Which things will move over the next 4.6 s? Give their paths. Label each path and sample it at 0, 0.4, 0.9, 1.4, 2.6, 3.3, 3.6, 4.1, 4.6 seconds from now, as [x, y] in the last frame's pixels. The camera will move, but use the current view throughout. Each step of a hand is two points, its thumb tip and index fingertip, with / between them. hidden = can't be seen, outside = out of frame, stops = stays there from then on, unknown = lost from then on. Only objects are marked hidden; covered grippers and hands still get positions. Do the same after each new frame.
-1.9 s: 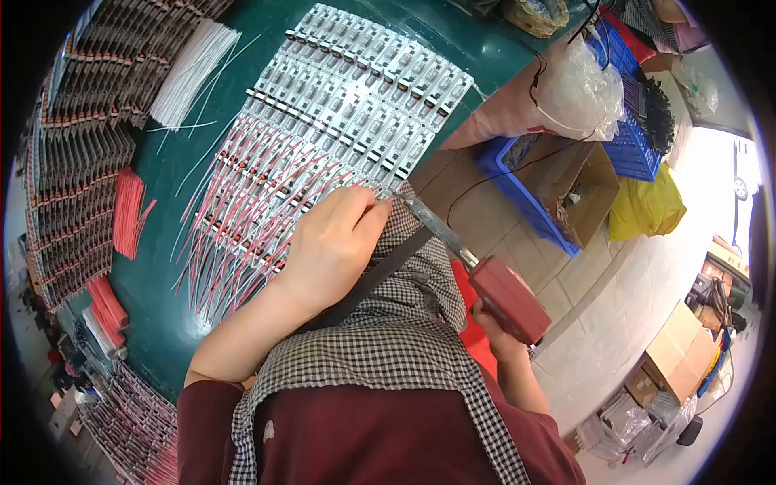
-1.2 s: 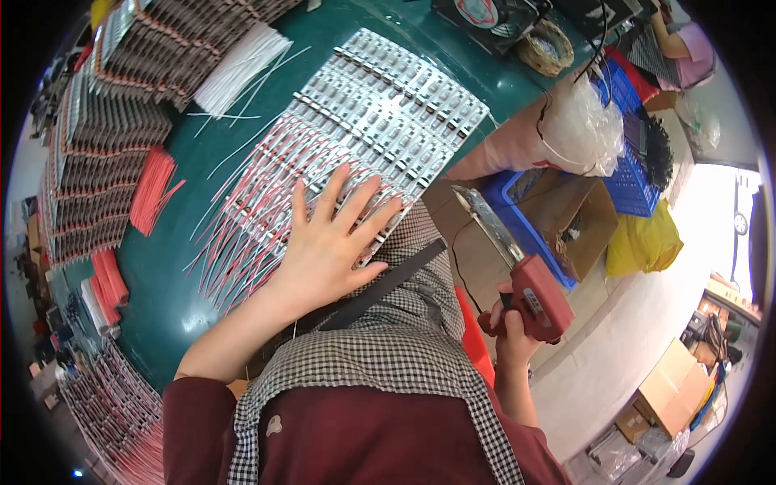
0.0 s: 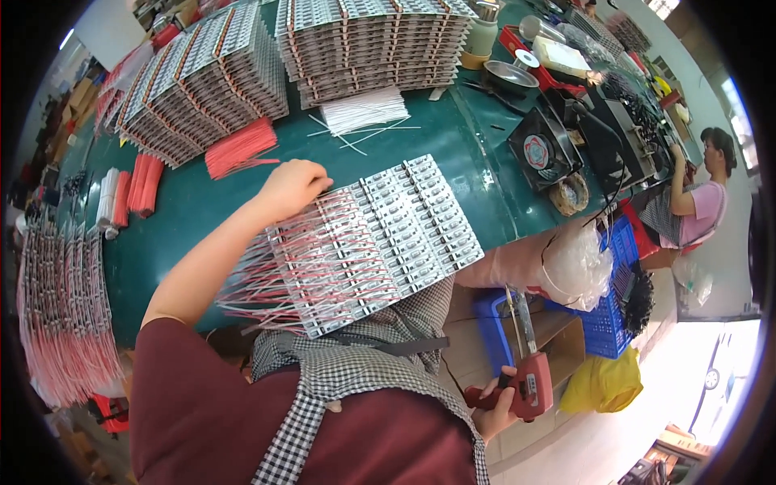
red soldering gun: [532, 382] [509, 360] [510, 352] [508, 349] [511, 354] [503, 282] [488, 270] [472, 271] [480, 289]
bunch of white wires: hidden hidden hidden [374, 118] [342, 103] [389, 256] [386, 288] [365, 305] [377, 296]
left hand: [324, 189]/[320, 188] [357, 159]/[357, 155] [371, 128]/[372, 111] [382, 117]/[377, 114] [347, 89]/[356, 98] [427, 260]/[424, 282] [423, 289]/[423, 311] [416, 296]/[411, 311] [415, 299]/[412, 307]
right hand: [511, 386]/[523, 369] [484, 364]/[506, 349] [481, 355]/[507, 338] [480, 352]/[506, 334] [484, 355]/[507, 340] [442, 297]/[477, 272] [436, 284]/[462, 260] [425, 291]/[449, 259] [430, 304]/[476, 260]

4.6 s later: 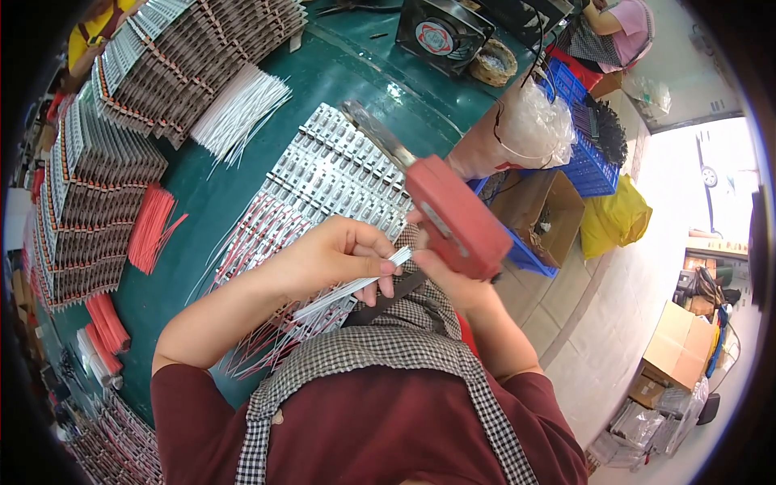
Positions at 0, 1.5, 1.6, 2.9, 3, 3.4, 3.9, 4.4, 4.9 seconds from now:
red soldering gun: [451, 212] [402, 165] [402, 166] [407, 171] [407, 173] [406, 180] [407, 181] [430, 187] [427, 196]
bunch of white wires: [352, 285] [254, 184] [254, 185] [251, 181] [252, 181] [252, 180] [252, 179] [252, 178] [262, 187]
left hand: [390, 265]/[393, 273] [283, 170]/[288, 156] [283, 170]/[287, 157] [291, 173]/[296, 156] [293, 174]/[298, 156] [292, 175]/[299, 157] [292, 175]/[298, 157] [292, 176]/[295, 163] [300, 178]/[302, 167]
right hand: [409, 257]/[430, 184] [381, 209]/[387, 172] [381, 209]/[386, 175] [385, 216]/[389, 178] [386, 217]/[389, 185] [383, 219]/[390, 189] [383, 223]/[394, 177] [402, 230]/[402, 191] [396, 240]/[405, 193]

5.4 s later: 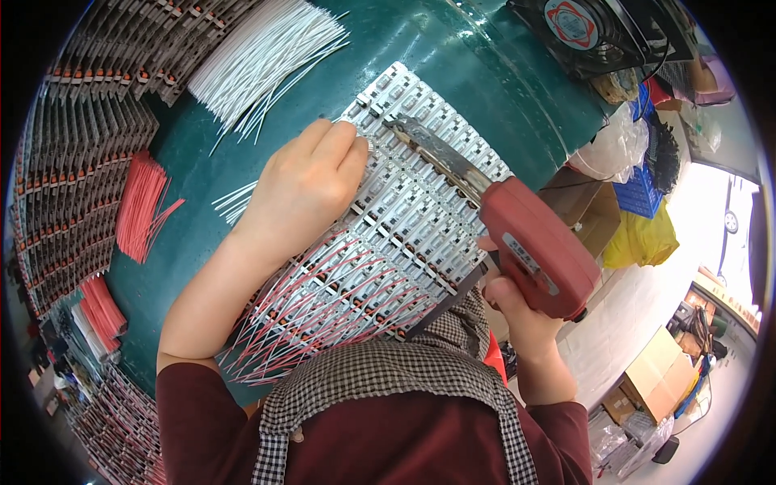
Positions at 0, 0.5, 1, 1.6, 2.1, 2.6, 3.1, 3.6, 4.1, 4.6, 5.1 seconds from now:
red soldering gun: [533, 242] [526, 251] [514, 255] [531, 269] [520, 269] [542, 279] [528, 281] [534, 289] [530, 292] [531, 299] [534, 300]
bunch of white wires: [287, 176] [303, 187] [303, 188] [313, 199] [315, 199] [310, 191] hidden hidden hidden hidden hidden
left hand: [345, 170]/[358, 147] [358, 179]/[361, 168] [356, 180]/[371, 155] [370, 190]/[375, 176] [371, 190]/[373, 178] [374, 194]/[383, 174] [377, 203]/[396, 176] [378, 203]/[387, 186] [390, 210]/[400, 191] [389, 213]/[400, 193] [400, 219]/[410, 202]
right hand: [480, 286]/[496, 236] [483, 290]/[498, 235] [468, 293]/[493, 232] [482, 303]/[503, 250] [475, 304]/[502, 241] [495, 312]/[523, 252] [481, 315]/[504, 257] [479, 321]/[503, 267] [485, 323]/[505, 268] [482, 325]/[506, 274] [488, 331]/[509, 277]

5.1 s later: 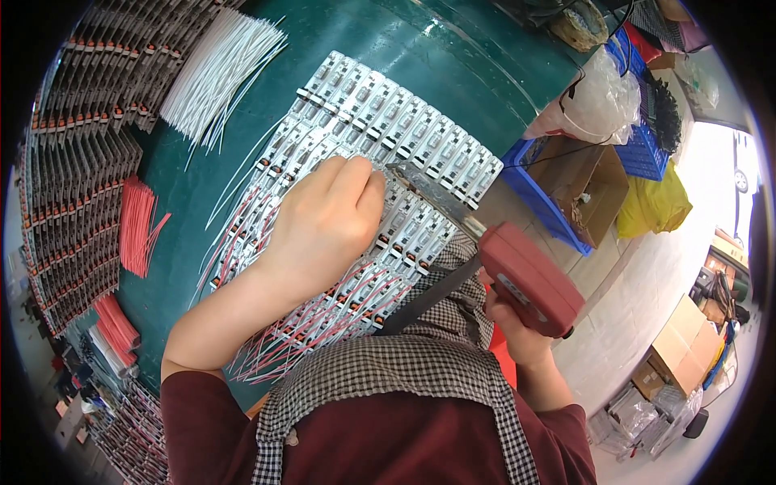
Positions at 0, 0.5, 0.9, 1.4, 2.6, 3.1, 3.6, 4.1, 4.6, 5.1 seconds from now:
red soldering gun: [526, 275] [517, 282] [535, 284] [523, 285] [526, 296] [531, 299] [518, 296] [527, 301] [536, 309] [539, 306]
left hand: [362, 204]/[369, 185] [361, 204]/[373, 182] [366, 204]/[373, 186] [377, 207]/[380, 194] [384, 218]/[387, 211] [385, 220]/[388, 208] [385, 220]/[388, 208] [386, 219]/[390, 206] [388, 221]/[391, 207] [395, 226]/[411, 202]
right hand: [478, 312]/[497, 253] [474, 311]/[500, 255] [484, 318]/[506, 258] [480, 317]/[502, 258] [483, 325]/[510, 267] [483, 330]/[508, 275] [477, 327]/[506, 268] [480, 329]/[509, 272] [482, 332]/[519, 280] [497, 334]/[518, 276]

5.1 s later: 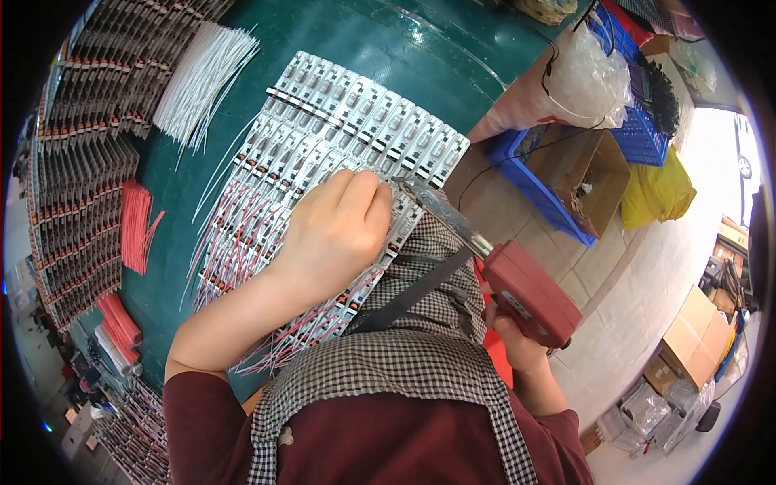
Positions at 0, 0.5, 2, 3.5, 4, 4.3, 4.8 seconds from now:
red soldering gun: [526, 291] [513, 293] [556, 290] [553, 263] [547, 304] [536, 294] [523, 301]
a few white wires: hidden hidden [225, 79] [212, 67] [352, 240] stops
left hand: [368, 213]/[381, 187] [371, 213]/[375, 198] [223, 60]/[227, 52] [240, 63]/[241, 56] [391, 229]/[397, 212] stops
right hand: [482, 322]/[503, 261] [471, 319]/[501, 263] [516, 314]/[530, 268] [515, 278]/[540, 241] [498, 330]/[518, 274] [488, 323]/[511, 267] [481, 321]/[512, 270]

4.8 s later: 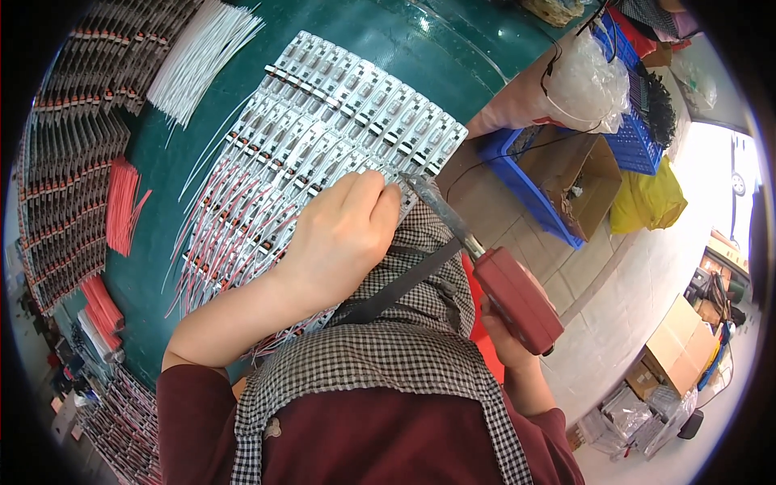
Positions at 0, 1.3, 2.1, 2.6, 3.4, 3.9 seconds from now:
white circuit board panel with attached wires: [309, 184] [309, 184] [309, 184] [309, 184] [309, 175] [280, 189]
red soldering gun: [514, 297] [530, 301] [531, 306] [521, 303] [665, 149] [635, 284]
left hand: [381, 212]/[387, 198] [393, 214]/[401, 197] [395, 213]/[400, 197] [392, 212]/[395, 198] [360, 277]/[394, 239] [345, 280]/[354, 240]
right hand: [471, 316]/[504, 265] [482, 325]/[505, 278] [478, 327]/[507, 282] [473, 324]/[500, 278] [630, 139]/[643, 123] [610, 281]/[627, 254]

